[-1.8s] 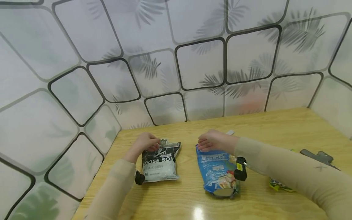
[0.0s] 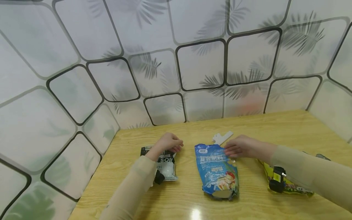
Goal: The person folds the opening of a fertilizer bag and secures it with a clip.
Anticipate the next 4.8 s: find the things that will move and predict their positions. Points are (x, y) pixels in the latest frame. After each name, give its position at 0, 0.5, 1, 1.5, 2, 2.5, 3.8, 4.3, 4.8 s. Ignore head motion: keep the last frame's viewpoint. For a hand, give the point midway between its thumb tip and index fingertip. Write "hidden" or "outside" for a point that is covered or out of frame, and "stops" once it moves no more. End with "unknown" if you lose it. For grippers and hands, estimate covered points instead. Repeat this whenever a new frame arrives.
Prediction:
left hand: (182, 144) (189, 147) (192, 151) (196, 156) (197, 157) (198, 159) stops
right hand: (225, 147) (232, 147) (234, 150) (234, 152) (234, 153) (233, 153) stops

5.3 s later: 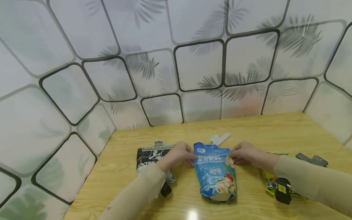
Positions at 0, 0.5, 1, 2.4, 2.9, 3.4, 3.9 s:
blue fertilizer bag: (216, 172) (213, 166) (212, 162) (210, 152) (209, 149) (208, 147) (207, 144)
left hand: (196, 160) (195, 153) (194, 149) (191, 138) (190, 137) (189, 135) (187, 135)
right hand: (229, 155) (228, 149) (227, 144) (227, 132) (227, 130) stops

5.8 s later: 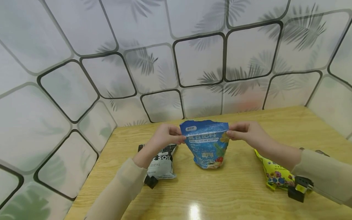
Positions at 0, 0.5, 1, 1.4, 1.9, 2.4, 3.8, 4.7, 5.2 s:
left hand: (186, 138) (186, 140) (186, 139) (185, 137) (183, 129) (183, 133) (187, 139) stops

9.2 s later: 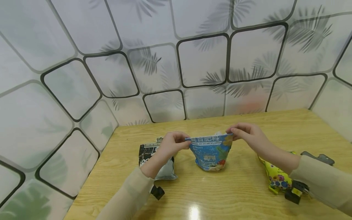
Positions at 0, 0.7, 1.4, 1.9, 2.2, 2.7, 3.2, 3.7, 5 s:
right hand: (229, 130) (228, 122) (227, 119) (225, 117) (225, 117) (225, 121) (224, 122) (222, 123) (219, 131)

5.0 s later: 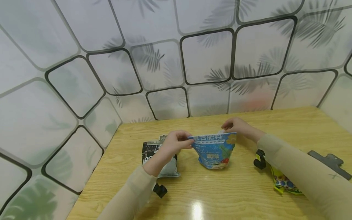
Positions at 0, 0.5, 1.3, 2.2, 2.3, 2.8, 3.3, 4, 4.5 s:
white bag clip: (222, 131) (222, 131) (223, 131) (223, 131) (223, 131) (226, 131) (231, 133) (237, 140) (239, 140)
right hand: (222, 130) (223, 131) (220, 132) (223, 132) (223, 133) (224, 130) (230, 131) (230, 134) (230, 134)

